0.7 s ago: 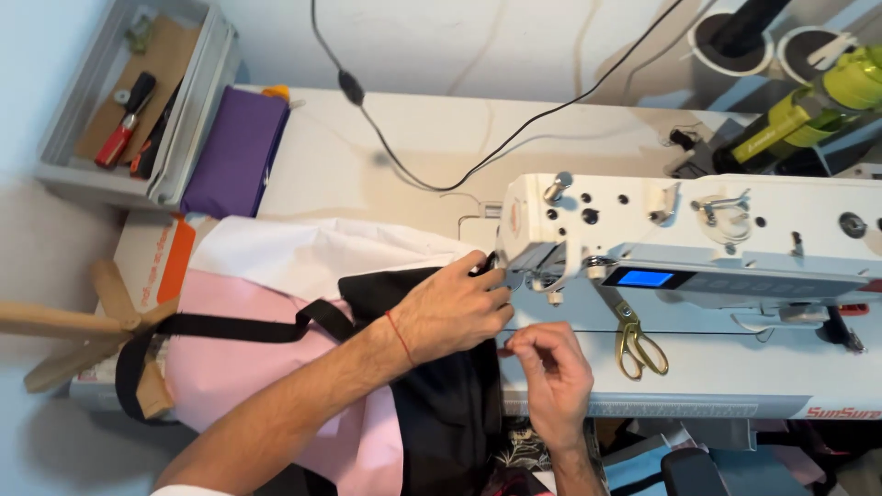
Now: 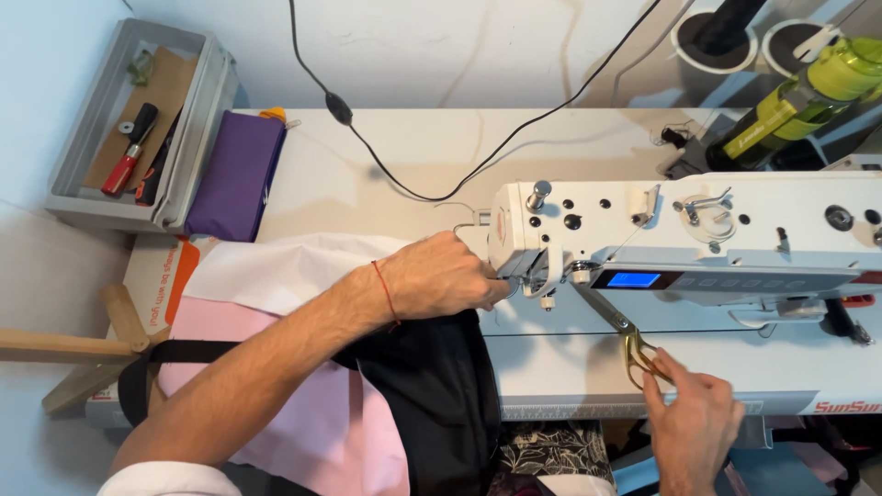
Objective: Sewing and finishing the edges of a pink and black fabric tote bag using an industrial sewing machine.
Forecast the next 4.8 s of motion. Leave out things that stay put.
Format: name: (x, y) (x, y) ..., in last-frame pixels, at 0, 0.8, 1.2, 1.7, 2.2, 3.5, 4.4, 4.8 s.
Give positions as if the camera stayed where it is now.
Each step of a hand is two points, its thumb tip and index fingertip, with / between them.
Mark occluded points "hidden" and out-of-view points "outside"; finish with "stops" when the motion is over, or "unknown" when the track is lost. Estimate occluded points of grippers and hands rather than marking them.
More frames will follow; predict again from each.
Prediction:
gold-handled scissors: (631, 335) (507, 347) (507, 345) (619, 357) (605, 349) stops
pink, black and white tote bag: (331, 365) (332, 368) (325, 366) (328, 374) (336, 392) outside hidden outside
left hand: (488, 309)/(484, 290) (500, 309)/(493, 300) (490, 306)/(485, 298) (444, 203)/(450, 182) (469, 308)/(473, 293) outside unknown
right hand: (643, 379)/(662, 353) (503, 381)/(523, 337) (508, 390)/(523, 343) (616, 397)/(633, 362) (512, 369)/(516, 341) outside outside unknown

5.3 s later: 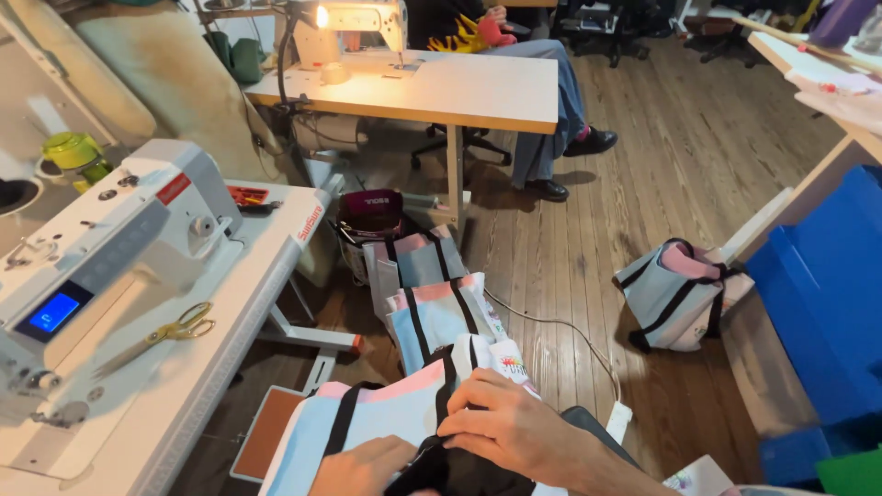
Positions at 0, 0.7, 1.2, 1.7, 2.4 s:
pink, black and white tote bag: (407, 420) (402, 428) (399, 433) (394, 439) (394, 439)
left hand: (429, 486)/(414, 453) (438, 474)/(432, 444) unknown
right hand: (454, 449)/(448, 435) (473, 474)/(464, 452) (627, 293)/(600, 291) (651, 284)/(614, 280) (659, 271)/(621, 268)

